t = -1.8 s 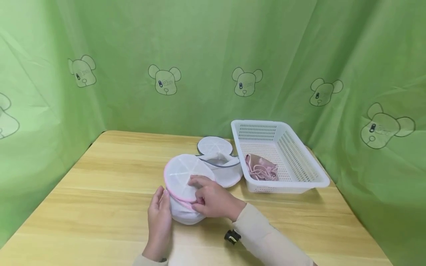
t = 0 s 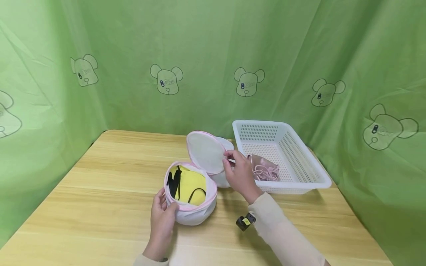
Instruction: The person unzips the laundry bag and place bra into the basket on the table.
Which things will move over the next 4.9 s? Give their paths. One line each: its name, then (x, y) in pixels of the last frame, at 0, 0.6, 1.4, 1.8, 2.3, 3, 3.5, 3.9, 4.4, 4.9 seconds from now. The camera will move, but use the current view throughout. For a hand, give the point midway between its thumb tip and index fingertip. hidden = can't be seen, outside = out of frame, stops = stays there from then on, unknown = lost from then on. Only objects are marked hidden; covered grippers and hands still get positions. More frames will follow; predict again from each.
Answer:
yellow bra with black straps: (188, 185) (188, 185) (188, 185) (188, 185) (185, 187) (187, 187) (187, 185) (188, 182) (189, 179) (194, 177)
right hand: (235, 157) (237, 157) (218, 170) (206, 176) (199, 189) (199, 192) (203, 186) (205, 183) (208, 178) (214, 175)

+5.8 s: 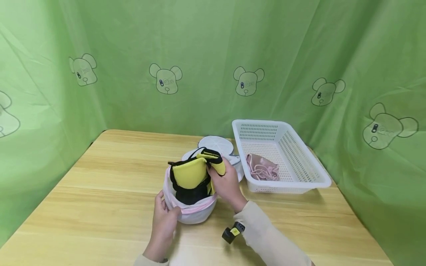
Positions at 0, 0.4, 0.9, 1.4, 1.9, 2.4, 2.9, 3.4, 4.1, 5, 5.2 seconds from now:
yellow bra with black straps: (196, 170) (200, 165) (204, 158) (208, 153) (212, 148) (218, 148) (221, 143) (224, 137) (229, 131) (246, 130) (249, 130)
right hand: (219, 164) (223, 159) (227, 153) (232, 147) (236, 139) (239, 139) (243, 132) (246, 126) (253, 119) (267, 119) (271, 120)

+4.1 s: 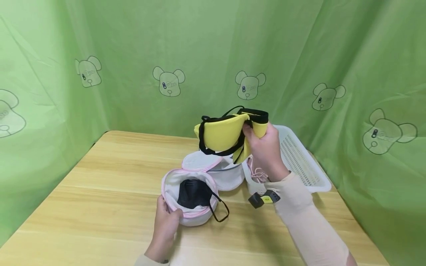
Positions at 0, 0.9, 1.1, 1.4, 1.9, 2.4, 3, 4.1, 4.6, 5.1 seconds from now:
yellow bra with black straps: (231, 134) (247, 132) (250, 132) (256, 134) (266, 136) (272, 139) (278, 143) (288, 154) (291, 156) (274, 171)
right hand: (254, 122) (268, 122) (272, 123) (277, 126) (285, 130) (292, 133) (298, 138) (310, 147) stops

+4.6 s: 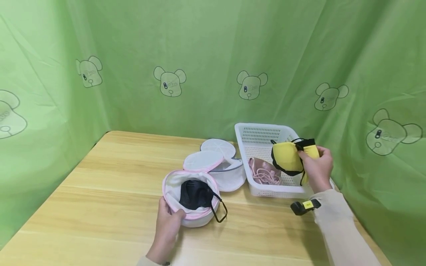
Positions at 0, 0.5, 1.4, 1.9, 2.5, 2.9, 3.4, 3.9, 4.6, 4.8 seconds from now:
yellow bra with black straps: (294, 157) (276, 171) stops
right hand: (315, 148) (313, 146) (272, 151) (239, 159) (205, 188) (205, 192) (200, 200) (200, 203) (210, 195) (212, 193)

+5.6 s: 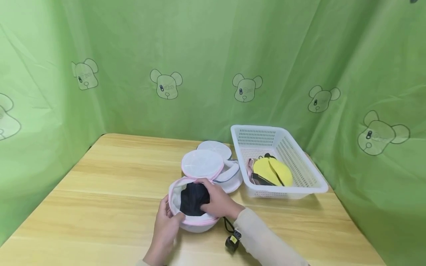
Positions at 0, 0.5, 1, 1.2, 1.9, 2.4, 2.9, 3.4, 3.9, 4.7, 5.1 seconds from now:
black bra: (194, 199) (192, 204) (192, 199) (192, 198) (194, 191) (197, 188) (198, 185) (201, 183) (204, 177) (209, 172) (212, 168)
right hand: (208, 194) (205, 202) (209, 196) (210, 194) (213, 185) (215, 180) (216, 176) (219, 171) (223, 164) (228, 159) (232, 156)

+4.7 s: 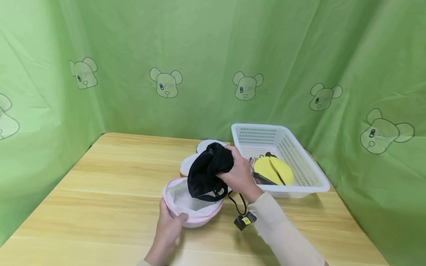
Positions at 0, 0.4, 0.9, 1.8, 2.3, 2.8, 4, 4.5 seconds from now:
black bra: (209, 171) (213, 168) (219, 163) (233, 155) (238, 152) (246, 147) (261, 139) (269, 138)
right hand: (229, 158) (232, 156) (240, 152) (254, 145) (260, 142) (268, 138) (283, 131) (292, 130)

